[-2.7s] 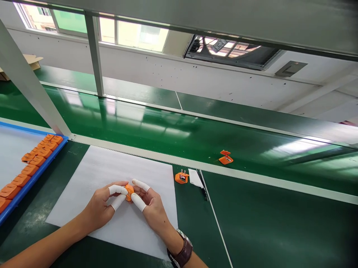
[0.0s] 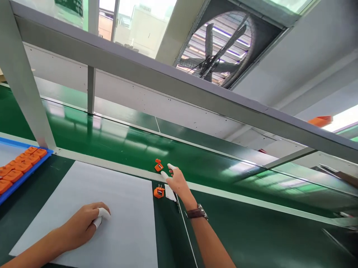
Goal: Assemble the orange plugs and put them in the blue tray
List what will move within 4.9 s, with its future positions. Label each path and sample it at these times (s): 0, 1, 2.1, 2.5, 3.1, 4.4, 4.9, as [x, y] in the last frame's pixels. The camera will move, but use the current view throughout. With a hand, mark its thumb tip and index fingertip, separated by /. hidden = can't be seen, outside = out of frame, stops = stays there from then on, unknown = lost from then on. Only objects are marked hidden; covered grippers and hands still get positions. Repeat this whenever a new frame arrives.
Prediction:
orange plug: [159, 166] [104, 224] [109, 208] [109, 210] [106, 209] outside hidden
left hand: [95, 221]/[109, 223] [110, 224]/[115, 220] [107, 210]/[114, 202] [106, 220]/[116, 205] [109, 220]/[113, 202] outside unknown
right hand: [163, 172]/[167, 165] [112, 219]/[107, 210] [115, 212]/[115, 198] [110, 216]/[112, 199] [113, 211]/[114, 195] unknown

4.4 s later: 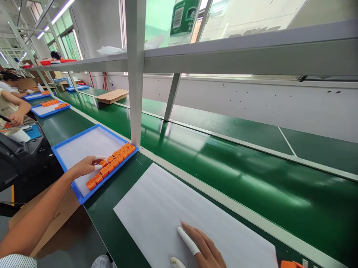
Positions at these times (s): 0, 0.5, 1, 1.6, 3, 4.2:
orange plug: [291, 264] [291, 264] outside [194, 232] [194, 235] [198, 236]

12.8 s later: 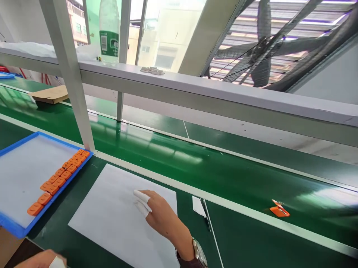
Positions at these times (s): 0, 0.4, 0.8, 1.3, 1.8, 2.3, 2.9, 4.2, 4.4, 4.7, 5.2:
orange plug: [279, 211] [279, 211] [279, 211] [279, 211] [279, 211] [279, 211] [223, 186] [141, 205] [140, 205] [139, 207] [137, 206]
right hand: [140, 202]/[132, 188] outside unknown

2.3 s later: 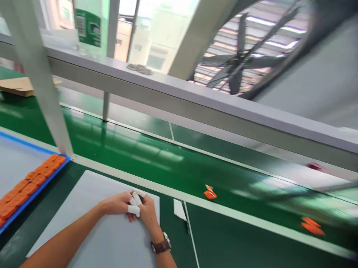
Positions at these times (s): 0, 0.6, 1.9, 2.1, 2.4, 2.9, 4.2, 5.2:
orange plug: [210, 194] [214, 194] [124, 214] [123, 211] [122, 212] [122, 215] [123, 213] [118, 208]
left hand: [141, 214]/[138, 220] [146, 213]/[144, 219] [122, 215]/[129, 214] [121, 215]/[126, 208] [122, 211]/[125, 209] [120, 216]/[127, 207] [120, 218]/[126, 209] [117, 214]/[121, 201]
right hand: [134, 193]/[130, 192] [196, 189]/[203, 184] [129, 218]/[128, 209] [128, 218]/[128, 210] [127, 221]/[126, 210] [125, 222]/[123, 211] [122, 219]/[125, 200] [130, 210]/[127, 200]

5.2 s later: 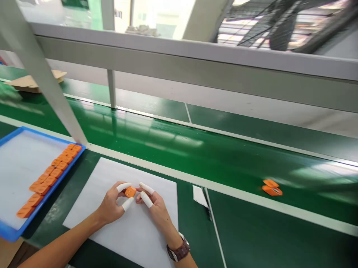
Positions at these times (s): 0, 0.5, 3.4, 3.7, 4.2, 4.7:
orange plug: [130, 192] [3, 195] hidden [25, 198] stops
orange plug: [272, 188] hidden [140, 207] [117, 223] [134, 202] [130, 197]
left hand: [131, 197]/[134, 185] [11, 196]/[11, 189] [5, 203]/[15, 191] [127, 205]/[134, 195] [134, 202]/[141, 193] [135, 197]/[137, 193]
right hand: [143, 193]/[140, 184] [138, 198]/[137, 193] [152, 202]/[154, 185] [134, 204]/[137, 185] [142, 200]/[139, 192] [141, 205]/[137, 194]

